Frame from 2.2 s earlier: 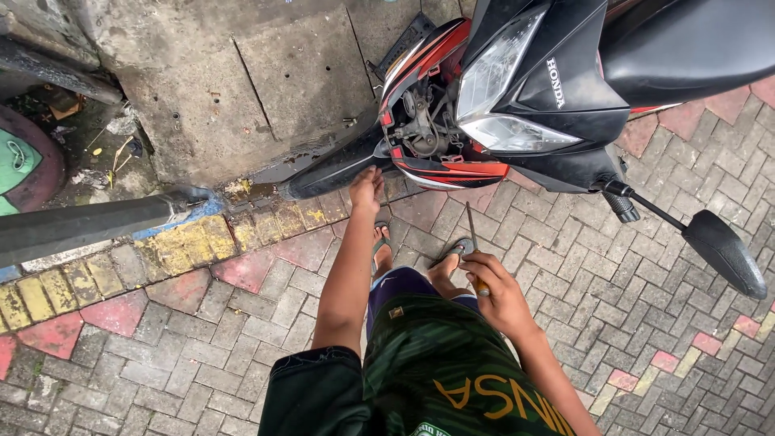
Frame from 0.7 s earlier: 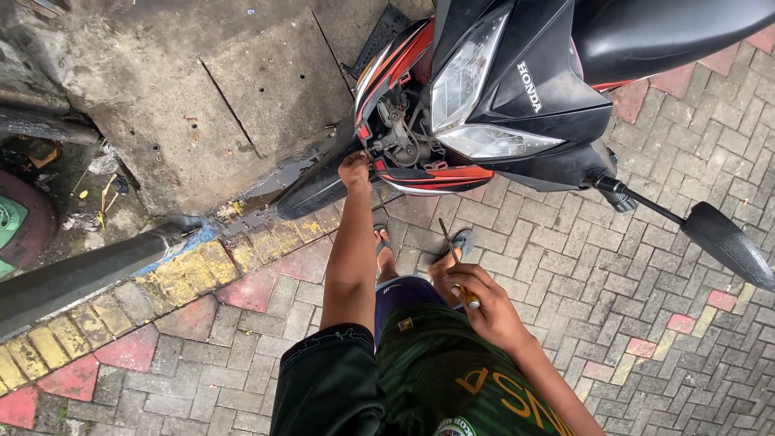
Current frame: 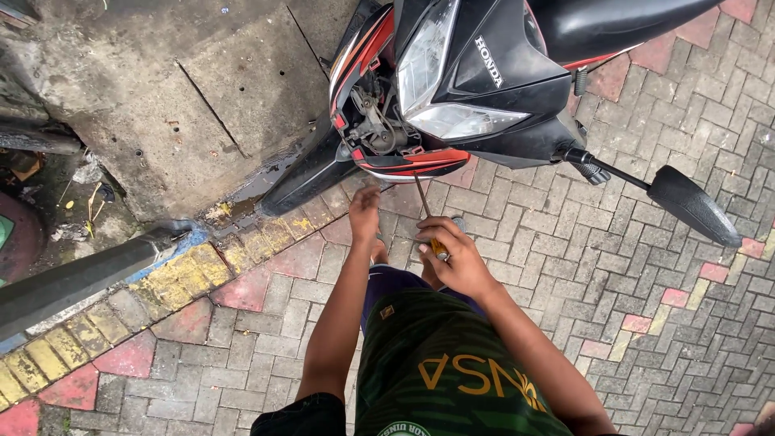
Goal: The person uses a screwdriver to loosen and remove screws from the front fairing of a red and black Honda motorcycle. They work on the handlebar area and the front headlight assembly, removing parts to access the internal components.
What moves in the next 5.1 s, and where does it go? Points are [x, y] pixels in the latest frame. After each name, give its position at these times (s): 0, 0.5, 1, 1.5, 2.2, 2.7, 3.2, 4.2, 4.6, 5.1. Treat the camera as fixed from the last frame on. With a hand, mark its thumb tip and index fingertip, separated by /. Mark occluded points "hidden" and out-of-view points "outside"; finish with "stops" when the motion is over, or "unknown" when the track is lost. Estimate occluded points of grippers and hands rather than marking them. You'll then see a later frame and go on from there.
screwdriver with amber handle: [434, 235] [435, 233] [439, 241] [450, 241] [518, 250] [532, 243] [463, 219] [411, 197] [406, 195] [410, 191]
left hand: [377, 196]/[378, 186] [373, 206]/[377, 196] [399, 169]/[388, 139] [415, 180]/[413, 150] [446, 188]/[437, 152] [403, 177]/[402, 171] [382, 164]/[380, 158] [385, 161]/[386, 154] [372, 157]/[373, 148] [388, 155]/[382, 148]
right hand: [421, 245]/[416, 237] [422, 240]/[420, 236] [426, 249]/[423, 244] [435, 246]/[434, 242] [505, 257]/[504, 254] [521, 249]/[521, 248] [454, 209]/[456, 207] [399, 198]/[402, 190] [395, 195]/[398, 186] [400, 191]/[403, 181]

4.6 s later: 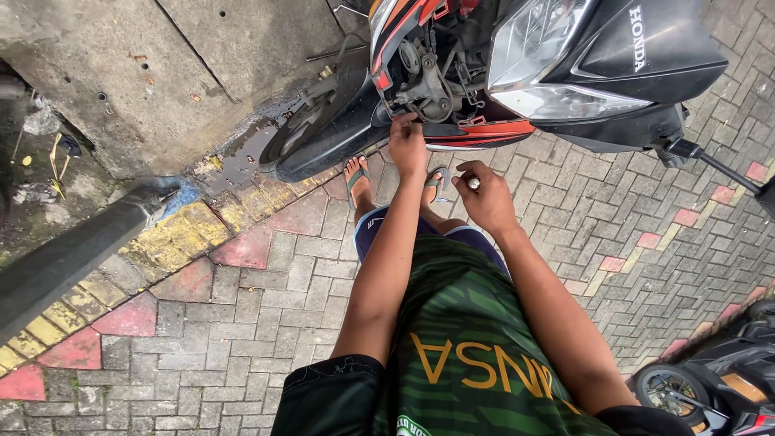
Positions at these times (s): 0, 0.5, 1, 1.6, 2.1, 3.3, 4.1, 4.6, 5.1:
screwdriver with amber handle: [469, 182] [476, 178] [477, 179] [468, 176] [466, 180] [462, 183] [493, 195] stops
left hand: [415, 127]/[415, 116] [434, 126]/[425, 116] [430, 126]/[427, 116] [444, 153]/[438, 122] [440, 147]/[430, 121] [454, 146]/[443, 118] [419, 85]/[408, 50] [407, 78]/[403, 58] [389, 76]/[391, 60]
right hand: [456, 182]/[459, 171] [465, 179]/[468, 167] [466, 181]/[468, 169] [457, 180]/[457, 168] [454, 183]/[455, 171] [449, 187]/[452, 177] [476, 196]/[479, 187] stops

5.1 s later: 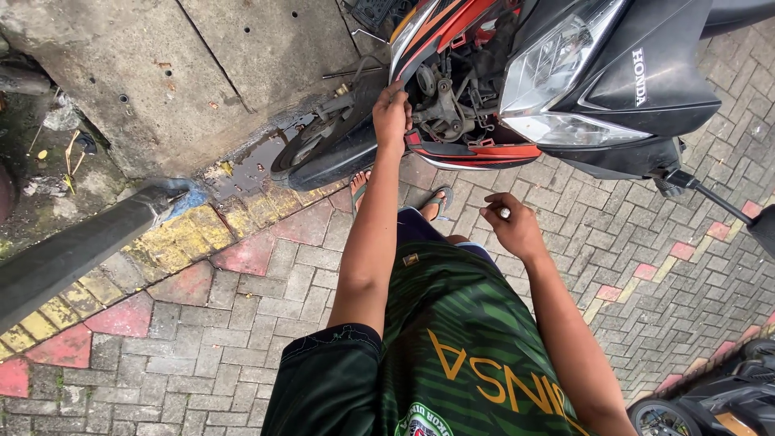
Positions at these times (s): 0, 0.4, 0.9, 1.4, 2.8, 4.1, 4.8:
screwdriver with amber handle: [499, 212] [503, 198] [492, 182] [476, 189] [626, 165] [605, 170] [646, 200]
left hand: [403, 96]/[405, 81] [427, 116]/[431, 134] [466, 184]/[470, 180] [489, 181]/[494, 192] [640, 136]/[643, 174] [600, 148]/[616, 179] [644, 193]/[653, 201]
right hand: [483, 211]/[487, 203] [490, 191]/[492, 185] [473, 177]/[471, 168] [575, 223]/[569, 212] outside [651, 45]/[640, 42] outside

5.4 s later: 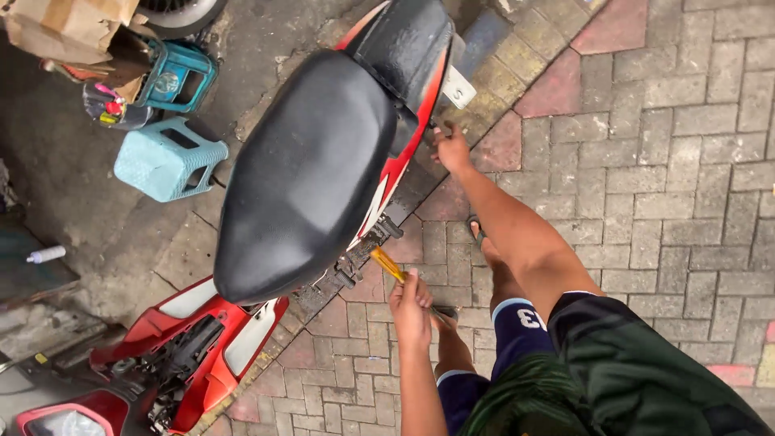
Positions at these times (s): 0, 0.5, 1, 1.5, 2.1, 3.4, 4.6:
screwdriver with amber handle: [401, 277] [333, 341] outside outside outside [125, 422] outside
motorcycle key with blue cord: [441, 126] [489, 177] [270, 363] [139, 331] [128, 337] [132, 342] hidden
left hand: [412, 268]/[412, 284] [342, 331]/[341, 344] [259, 424]/outside outside outside outside/[92, 423] outside
right hand: [435, 128]/[444, 124] [485, 178]/[485, 178] [272, 372]/[261, 359] [139, 336]/[136, 327] [126, 342]/[118, 339] [137, 351]/[120, 344] [219, 424]/[192, 413]

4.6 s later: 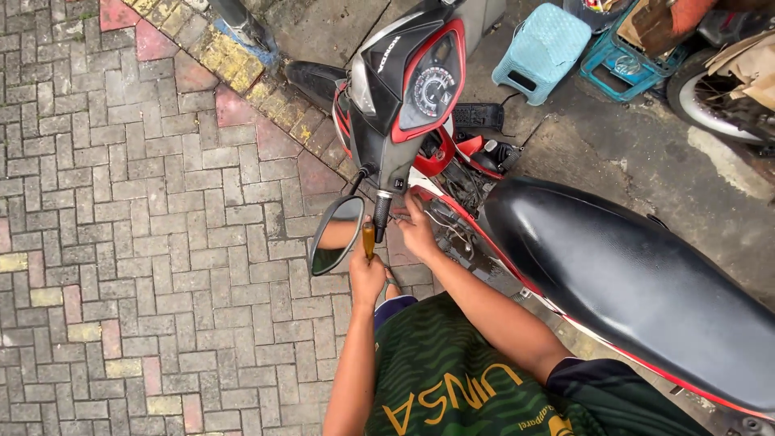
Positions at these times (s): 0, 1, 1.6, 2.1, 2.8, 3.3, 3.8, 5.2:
screwdriver with amber handle: [369, 251] hidden [359, 238] [309, 167] [235, 83] [240, 58] [248, 62] [262, 63]
left hand: [372, 258]/[370, 218] [369, 245]/[372, 249] [356, 246]/[373, 241] [309, 176]/[333, 152] [235, 94]/[258, 83] [240, 70]/[261, 59] [253, 76]/[265, 64] [269, 77]/[276, 65]
right hand: [400, 220]/[407, 189] [408, 213]/[408, 189] [413, 211]/[413, 196] [413, 213]/[412, 203] [364, 207]/[390, 198] [357, 187]/[387, 188] [361, 184]/[390, 180] [369, 198]/[407, 189]

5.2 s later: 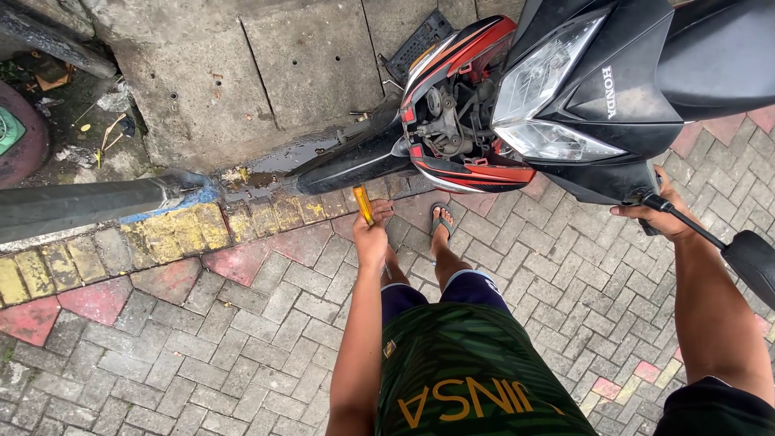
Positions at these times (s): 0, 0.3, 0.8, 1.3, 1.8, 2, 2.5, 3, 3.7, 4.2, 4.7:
screwdriver with amber handle: [368, 216] [367, 216] [365, 214] [380, 195] [380, 161] [374, 160] [321, 152] [373, 132] [441, 92] [416, 116] [416, 113]
left hand: [385, 219]/[386, 203] [384, 220]/[385, 201] [383, 219]/[384, 201] [399, 198]/[399, 184] [392, 160]/[399, 148] [387, 169]/[396, 151] [336, 155]/[343, 143] [384, 145]/[397, 133] [427, 102]/[435, 105] [423, 125]/[430, 112] [419, 131]/[426, 125]
right hand: [616, 210]/[637, 171] [615, 210]/[632, 175] [612, 207]/[642, 164] [623, 212]/[637, 169] [621, 211]/[645, 165] [622, 204]/[640, 165] [617, 205]/[654, 188] [595, 219]/[649, 189] [595, 214]/[649, 178] [597, 213]/[643, 188] [608, 215]/[660, 194]

